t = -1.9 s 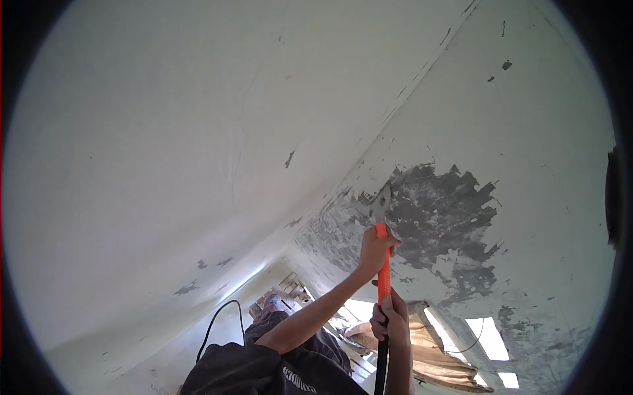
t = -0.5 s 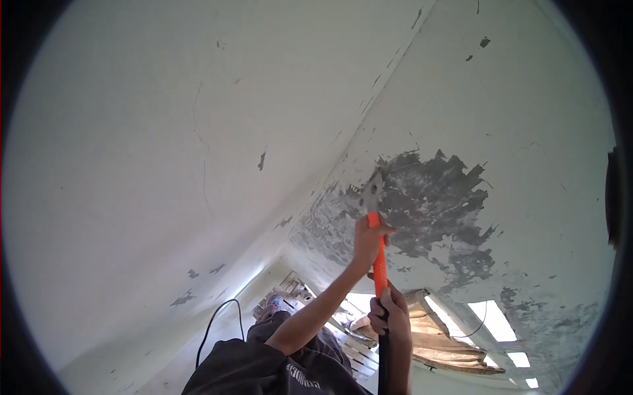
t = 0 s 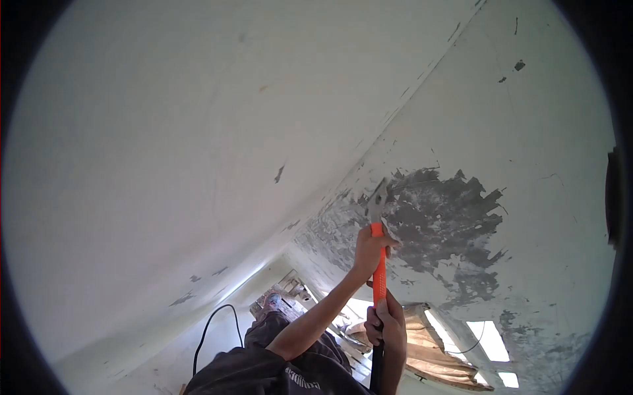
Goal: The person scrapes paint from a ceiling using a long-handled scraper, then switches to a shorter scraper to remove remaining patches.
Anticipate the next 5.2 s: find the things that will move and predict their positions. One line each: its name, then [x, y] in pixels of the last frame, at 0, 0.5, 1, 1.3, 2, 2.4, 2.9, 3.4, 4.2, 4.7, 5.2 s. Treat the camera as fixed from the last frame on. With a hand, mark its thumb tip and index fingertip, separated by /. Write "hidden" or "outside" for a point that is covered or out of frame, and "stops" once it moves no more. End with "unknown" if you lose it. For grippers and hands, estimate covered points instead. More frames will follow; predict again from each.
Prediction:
long scraper with orange and black handle: [380, 280] [379, 283] [372, 274] [372, 273] [370, 286] [359, 283] [358, 279] [354, 279] [351, 278] [358, 283] [344, 274]
left hand: [394, 241]/[386, 243] [395, 243]/[387, 246] [388, 233]/[380, 236] [389, 235]/[380, 235] [385, 246]/[377, 248] [370, 247]/[365, 249] [367, 245]/[362, 246] [364, 244]/[360, 245] [360, 244]/[357, 246] [365, 249]/[362, 251] [355, 241]/[353, 242]

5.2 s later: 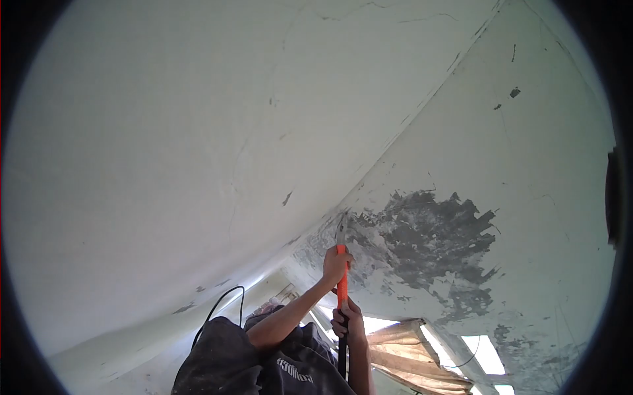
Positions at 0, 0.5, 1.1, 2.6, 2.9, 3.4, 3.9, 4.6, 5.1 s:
long scraper with orange and black handle: [342, 289] [348, 294] [350, 294] [354, 291] [379, 294] [376, 288] [385, 288] [388, 304] [402, 329]
left hand: [353, 258]/[351, 259] [359, 258]/[356, 259] [360, 257]/[356, 259] [373, 250]/[365, 249] [397, 247]/[388, 247] [381, 242]/[378, 246] [357, 216]/[354, 214] [358, 215]/[355, 213] [359, 211]/[359, 222]
right hand: [347, 300]/[337, 294] [351, 304]/[339, 296] [353, 304]/[341, 295] [359, 306]/[342, 297] [387, 311]/[367, 303] [382, 305]/[366, 299] [391, 309]/[373, 300] [394, 321]/[375, 310] [407, 347]/[387, 338]

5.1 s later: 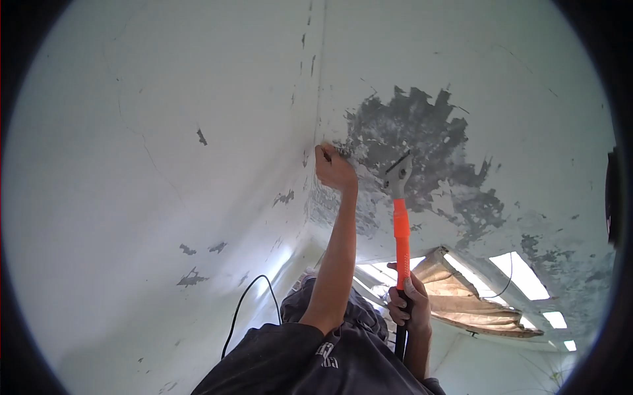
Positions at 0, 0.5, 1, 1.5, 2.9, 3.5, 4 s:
long scraper with orange and black handle: [403, 255] [399, 256] [385, 230] [376, 221] [365, 212] [363, 216] [361, 219]
left hand: [328, 146]/[332, 157] [321, 148]/[328, 154] [333, 174]/[341, 175] [345, 172]/[365, 173] [334, 157]/[352, 162] stops
right hand: [412, 275]/[391, 269] [412, 273]/[388, 267] [402, 245]/[377, 242] [388, 229]/[372, 227] [372, 226]/[367, 216] [367, 231]/[364, 219] [364, 237]/[362, 225]

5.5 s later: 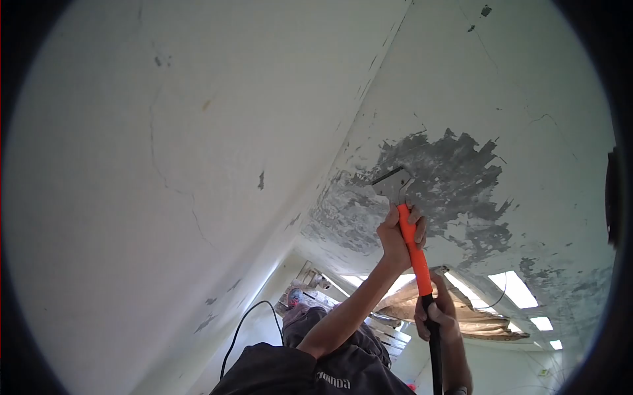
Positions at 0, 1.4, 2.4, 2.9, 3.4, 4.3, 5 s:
long scraper with orange and black handle: [420, 269] [420, 252] [431, 258] [425, 254] [422, 252] [424, 259] [419, 259]
left hand: [389, 201]/[408, 208] [380, 188]/[405, 197] [393, 186]/[417, 196] [390, 184]/[414, 194] [388, 180]/[413, 193] [399, 184]/[420, 197] [392, 179]/[414, 196]
right hand: [428, 305]/[427, 275] [433, 279]/[427, 255] [444, 283]/[437, 259] [437, 277]/[431, 254] [434, 278]/[428, 255] [436, 283]/[429, 258] [428, 288]/[423, 262]

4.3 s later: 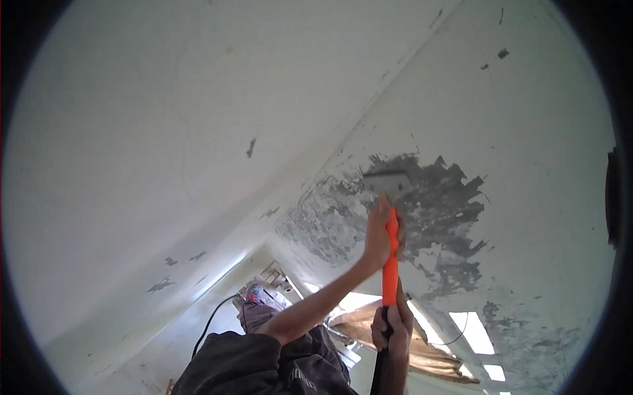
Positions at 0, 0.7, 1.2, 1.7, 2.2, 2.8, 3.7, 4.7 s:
long scraper with orange and black handle: [390, 276] [385, 275] [387, 274] [383, 271] [384, 272] [383, 269] [383, 264] [391, 264]
left hand: [381, 198]/[399, 217] [376, 192]/[393, 214] [379, 189]/[398, 212] [375, 181]/[392, 205] [376, 183]/[393, 204] [368, 192]/[361, 182] [388, 188]/[377, 161] [390, 212]/[398, 211]

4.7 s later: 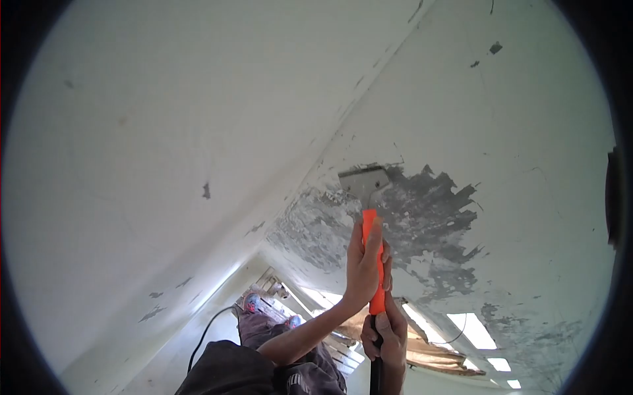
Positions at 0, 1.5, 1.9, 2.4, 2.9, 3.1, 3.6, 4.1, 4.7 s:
long scraper with orange and black handle: [379, 280] [379, 280] [388, 287] [376, 274] [372, 267] [375, 269] [376, 273] [371, 277] [367, 268]
left hand: [375, 228]/[384, 224] [364, 210]/[380, 213] [373, 223]/[390, 226] [356, 214]/[373, 219] [344, 210]/[365, 213] [345, 210]/[368, 213] [350, 212]/[372, 216] [349, 213]/[371, 221] [351, 193]/[354, 215]
right hand: [382, 310]/[380, 284] [387, 305]/[387, 277] [395, 313]/[396, 284] [385, 300]/[386, 275] [386, 293]/[383, 270] [389, 294]/[385, 270] [387, 296]/[388, 274] [380, 301]/[381, 277] [377, 301]/[380, 275]

